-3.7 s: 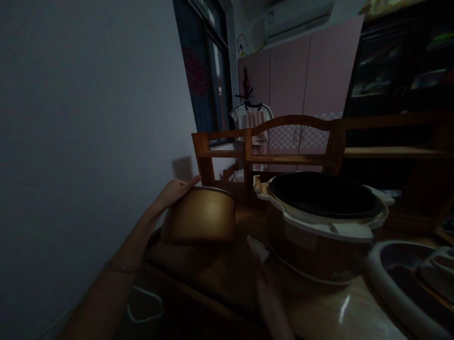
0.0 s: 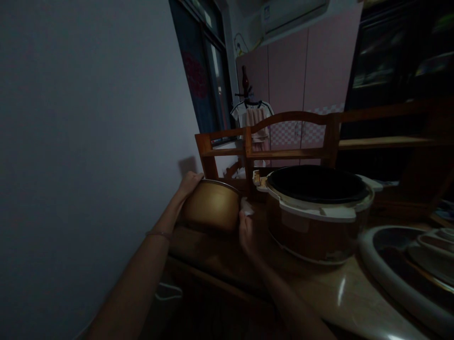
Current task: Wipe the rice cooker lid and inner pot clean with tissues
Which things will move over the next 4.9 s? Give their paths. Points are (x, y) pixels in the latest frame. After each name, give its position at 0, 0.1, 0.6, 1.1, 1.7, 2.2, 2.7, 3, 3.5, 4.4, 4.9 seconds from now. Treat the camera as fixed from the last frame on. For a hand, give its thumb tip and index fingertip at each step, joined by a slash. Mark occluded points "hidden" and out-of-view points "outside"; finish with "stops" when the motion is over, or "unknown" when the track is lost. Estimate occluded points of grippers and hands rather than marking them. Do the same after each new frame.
gold inner pot: (211, 206) (212, 206) (209, 205) (211, 206) (213, 206) (207, 208) (209, 207) (206, 209) (203, 210) (211, 207) (211, 206)
white tissue: (246, 207) (247, 208) (239, 206) (213, 218) (252, 212) (233, 198) (228, 219) (238, 222) (199, 204) (233, 204) (217, 206)
right hand: (244, 214)/(234, 211) (245, 214)/(234, 211) (235, 213)/(227, 212) (216, 237)/(205, 218) (251, 221)/(244, 217) (232, 208)/(229, 196) (228, 235)/(225, 215) (240, 233)/(232, 218) (204, 224)/(194, 204) (235, 216)/(228, 206) (221, 223)/(215, 203)

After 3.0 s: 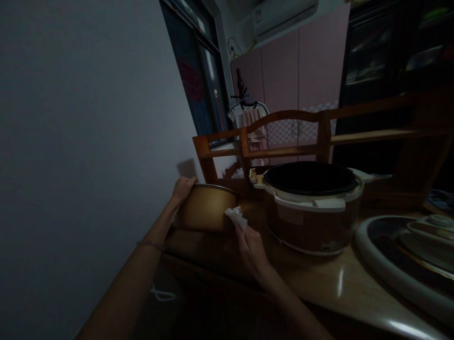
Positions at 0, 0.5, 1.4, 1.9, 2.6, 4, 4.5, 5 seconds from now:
white tissue: (236, 217) (198, 202) (231, 201) (215, 203) (206, 217) (210, 200) (198, 211) (194, 211)
left hand: (195, 178)/(192, 189) (196, 178)/(196, 187) (205, 175)/(198, 184) (205, 175)/(199, 184) (204, 175)/(196, 185) (201, 177)/(199, 184) (189, 181)/(189, 182) (203, 176)/(201, 187)
right hand: (238, 228)/(230, 214) (204, 220)/(193, 202) (234, 212)/(226, 203) (220, 219)/(213, 200) (211, 234)/(199, 218) (214, 215)/(206, 197) (205, 226)/(197, 207) (197, 229)/(192, 208)

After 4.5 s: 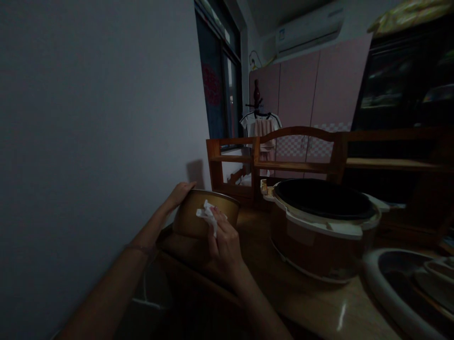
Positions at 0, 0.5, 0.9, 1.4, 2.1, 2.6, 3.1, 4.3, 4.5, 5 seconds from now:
gold inner pot: (204, 216) (208, 215) (213, 214) stops
white tissue: (208, 215) (204, 215) (226, 222) (237, 202) (242, 216) (248, 211) (254, 207) (246, 220) (241, 226) (243, 217)
left hand: (199, 183)/(198, 184) (215, 180)/(210, 191) (222, 180)/(215, 191) (224, 179)/(216, 190) (221, 178)/(212, 191) (217, 179)/(208, 193) stops
right hand: (212, 232)/(208, 212) (205, 233)/(202, 212) (227, 237)/(224, 221) (231, 217)/(231, 200) (238, 221)/(236, 217) unknown

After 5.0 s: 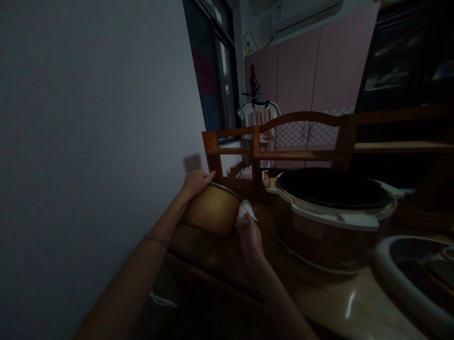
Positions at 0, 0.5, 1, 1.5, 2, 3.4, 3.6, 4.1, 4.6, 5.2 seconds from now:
gold inner pot: (213, 210) (218, 209) (220, 206) (220, 204) (220, 204) (217, 205) (217, 205) (212, 205) (214, 205) (224, 214)
white tissue: (245, 212) (249, 215) (242, 207) (239, 213) (245, 219) (241, 234) (238, 238) (234, 228) (273, 225) (279, 232)
left hand: (215, 172)/(208, 186) (224, 173)/(216, 184) (231, 173)/(223, 181) (232, 172)/(224, 180) (232, 172)/(224, 180) (222, 170)/(215, 180) (221, 170)/(215, 180) (214, 170)/(208, 180) (214, 172)/(209, 182) (202, 176)/(199, 190)
right hand: (247, 213)/(240, 210) (248, 213)/(242, 213) (238, 214)/(231, 218) (236, 225)/(229, 216) (242, 230)/(237, 238) (239, 235)/(233, 234) (240, 238)/(235, 234) (247, 227)/(242, 220) (277, 235)/(272, 231) (273, 248)/(268, 258)

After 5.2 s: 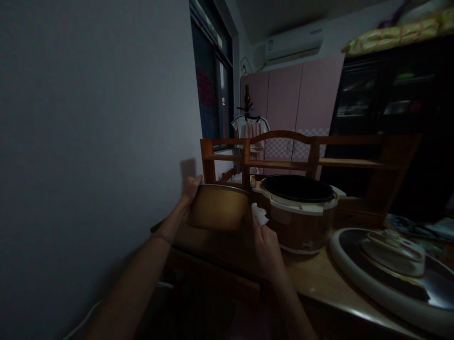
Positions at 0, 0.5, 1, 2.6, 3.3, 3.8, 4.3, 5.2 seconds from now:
white tissue: (259, 214) (243, 217) (232, 212) (223, 191) (222, 193) (226, 195) (227, 195) (230, 193)
right hand: (254, 225)/(250, 232) (240, 231)/(237, 217) (230, 228)/(228, 211) (226, 206)/(220, 191) (227, 209)/(220, 194) (232, 211)/(224, 195) (233, 211)/(226, 196) (236, 204)/(228, 192)

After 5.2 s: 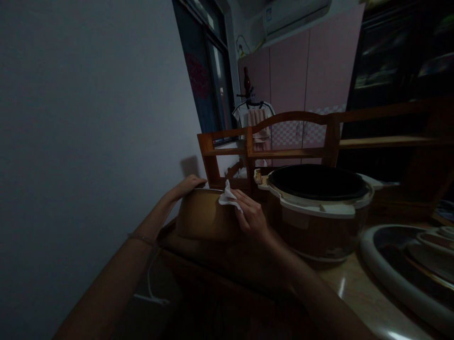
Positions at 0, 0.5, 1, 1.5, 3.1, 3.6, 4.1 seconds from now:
gold inner pot: (209, 214) (206, 215) (204, 211) (202, 212) (215, 205) stops
white tissue: (228, 196) (228, 196) (226, 193) (221, 196) hidden hidden (244, 202)
right hand: (237, 210)/(226, 196) (236, 207)/(225, 196) (233, 203)/(223, 195) (226, 210)/(218, 198) unknown

